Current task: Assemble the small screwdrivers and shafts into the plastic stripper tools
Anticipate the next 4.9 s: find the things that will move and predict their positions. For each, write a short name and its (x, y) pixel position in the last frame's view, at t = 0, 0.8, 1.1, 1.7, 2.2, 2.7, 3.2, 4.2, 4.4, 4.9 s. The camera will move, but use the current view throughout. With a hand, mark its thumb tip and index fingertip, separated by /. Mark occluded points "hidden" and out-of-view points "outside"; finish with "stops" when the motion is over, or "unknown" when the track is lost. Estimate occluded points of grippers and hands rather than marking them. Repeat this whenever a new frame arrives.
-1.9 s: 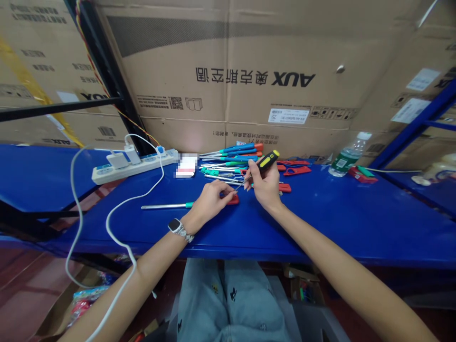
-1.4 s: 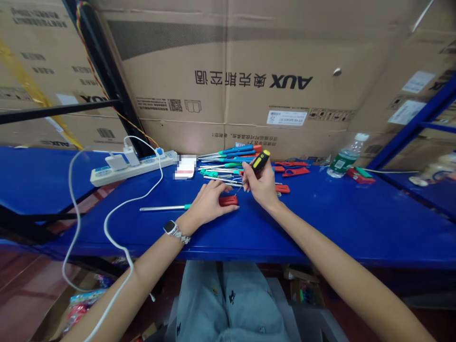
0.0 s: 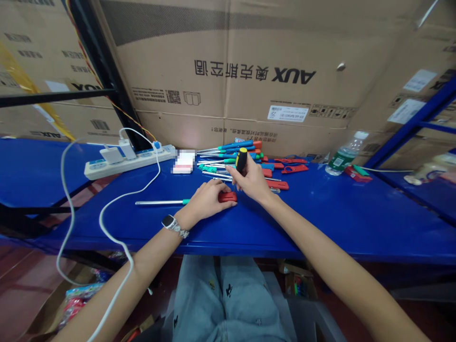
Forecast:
left hand: (233, 202)/(229, 195) (247, 158)/(247, 151) (253, 151)/(243, 151) (251, 148)/(246, 152) (251, 149)/(250, 152) (227, 189)/(229, 185) (235, 202)/(232, 197) stops
right hand: (225, 168)/(233, 165) (232, 174)/(234, 180) (223, 176)/(236, 176) (226, 171)/(233, 171) (224, 174)/(235, 173) (227, 175)/(234, 173) (225, 172)/(234, 174) (228, 172)/(236, 175) (223, 174)/(233, 172) (223, 174)/(235, 172)

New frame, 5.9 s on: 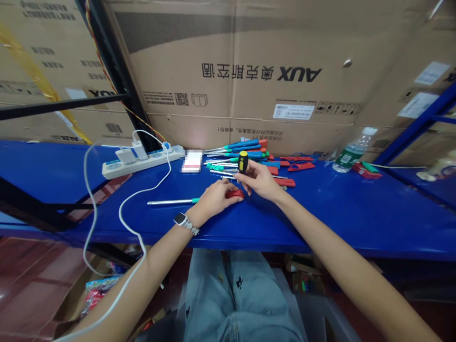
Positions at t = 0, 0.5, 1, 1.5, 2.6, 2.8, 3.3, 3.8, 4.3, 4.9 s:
black and yellow screwdriver: (243, 167) (258, 159) (252, 193) hidden (257, 196) stops
assembled red tool with green collar and metal shaft: (199, 200) (199, 199) (205, 196) (202, 191) (241, 147) (240, 159) (241, 160) (245, 163) stops
left hand: (242, 198)/(239, 193) (230, 179)/(233, 180) (211, 200)/(214, 193) (216, 193)/(216, 188) (231, 146)/(236, 146) (233, 156)/(234, 158) (231, 158)/(234, 163) (218, 159)/(222, 161) (275, 166)/(277, 168) (290, 159)/(291, 157)
right hand: (234, 174)/(243, 175) (246, 160)/(252, 168) (249, 194)/(253, 190) (231, 193)/(229, 186) (268, 153)/(258, 147) (269, 165)/(258, 161) (266, 165)/(258, 161) (264, 167)/(259, 168) (300, 172)/(293, 167) (303, 172)/(298, 165)

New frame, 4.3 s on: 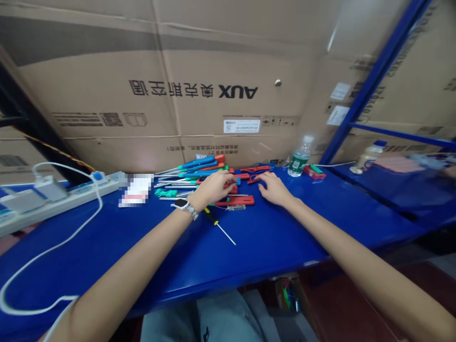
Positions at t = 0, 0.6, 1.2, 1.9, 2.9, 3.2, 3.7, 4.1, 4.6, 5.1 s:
black and yellow screwdriver: (217, 223) (217, 223) (217, 223) (217, 223) (218, 180) (225, 181) (209, 187) stops
red plastic handle half-shell: (258, 179) (257, 179) (247, 180) (194, 227) (191, 230) stops
metal shaft with wires and clear cartridge: hidden hidden hidden hidden hidden hidden (215, 171) (185, 157) (141, 180) (140, 193)
left hand: (232, 184)/(235, 185) (250, 171)/(252, 169) (229, 184)/(230, 186) (171, 243)/(180, 237) (213, 196)/(214, 195) (214, 195)/(216, 196) (197, 175)/(198, 175) (187, 168)/(182, 168) (161, 186)/(163, 186) (152, 192)/(152, 194)
right hand: (259, 185)/(253, 181) (263, 183)/(258, 177) (253, 179)/(250, 174) (216, 222)/(220, 218) (223, 183)/(222, 183) (224, 184)/(221, 182) (222, 183)/(223, 183) (193, 207)/(190, 200) (178, 217)/(180, 208) (182, 210)/(187, 203)

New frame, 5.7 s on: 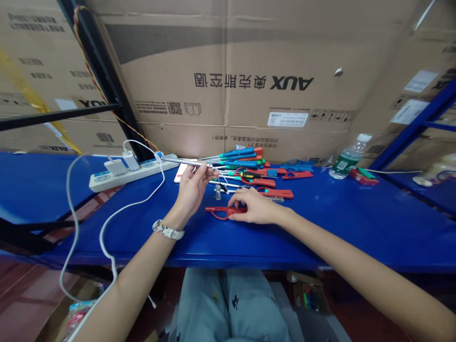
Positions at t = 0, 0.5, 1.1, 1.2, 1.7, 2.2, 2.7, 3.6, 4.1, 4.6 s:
red plastic handle half-shell: (231, 212) (225, 206) (225, 206) (225, 207) (225, 206) (225, 206) (226, 206) stops
metal shaft with wires and clear cartridge: (195, 165) (197, 165) (194, 185) (194, 187) (191, 191) (190, 193) (193, 199) (207, 204) (198, 203) (199, 203)
left hand: (209, 162)/(206, 169) (207, 160)/(205, 167) (209, 178)/(209, 183) (209, 179)/(208, 184) (208, 181)/(202, 190) (208, 184)/(202, 192) (204, 187)/(192, 216) (215, 203)/(203, 218) (222, 208)/(221, 211) (228, 209)/(230, 202)
right hand: (228, 219)/(230, 212) (217, 190)/(222, 190) (229, 200)/(233, 195) (229, 201)/(233, 198) (234, 201)/(232, 200) (230, 206)/(234, 204) (233, 205)/(233, 207) (229, 206)/(234, 207) (234, 205)/(239, 208) (233, 205)/(241, 208)

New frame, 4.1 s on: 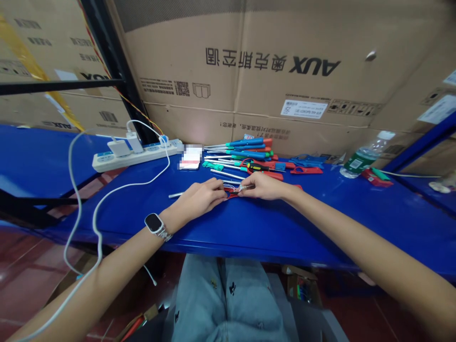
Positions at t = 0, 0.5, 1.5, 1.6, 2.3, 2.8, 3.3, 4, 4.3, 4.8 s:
left hand: (227, 198)/(225, 201) (233, 200)/(235, 193) (227, 192)/(232, 191) (227, 193)/(232, 192) (227, 191)/(233, 192) (227, 193)/(232, 193) (228, 193)/(232, 194) (227, 193)/(231, 196) (228, 193)/(231, 198) (230, 200)/(235, 200)
right hand: (239, 195)/(244, 199) (238, 196)/(245, 200) (237, 188)/(243, 194) (237, 188)/(243, 194) (237, 187)/(245, 193) (237, 189)/(241, 194) (237, 188)/(242, 194) (237, 188)/(237, 190) (237, 190)/(236, 190) (240, 188)/(237, 187)

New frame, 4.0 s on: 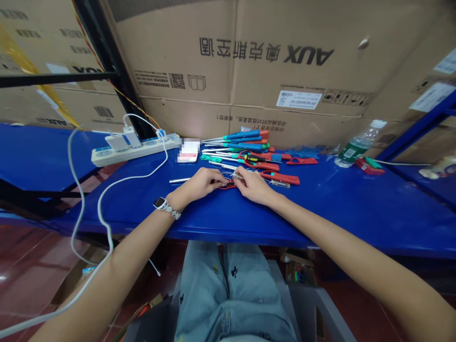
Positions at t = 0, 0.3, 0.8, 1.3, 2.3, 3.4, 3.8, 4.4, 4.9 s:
metal shaft with wires and clear cartridge: (201, 179) (199, 180) (199, 181) (197, 186) stops
left hand: (225, 183)/(229, 186) (225, 183)/(229, 189) (227, 189)/(232, 190) (232, 189)/(233, 191) (231, 181)/(231, 175) (229, 191)/(230, 195) (231, 190)/(230, 194) (229, 191)/(236, 185) (231, 190)/(237, 188)
right hand: (234, 179)/(234, 181) (234, 180)/(233, 181) (237, 178)/(235, 177) (235, 180)/(237, 178) (239, 175)/(238, 178) (236, 184)/(235, 185) (244, 188)/(235, 184) (245, 193)/(235, 183) (246, 192)/(236, 182)

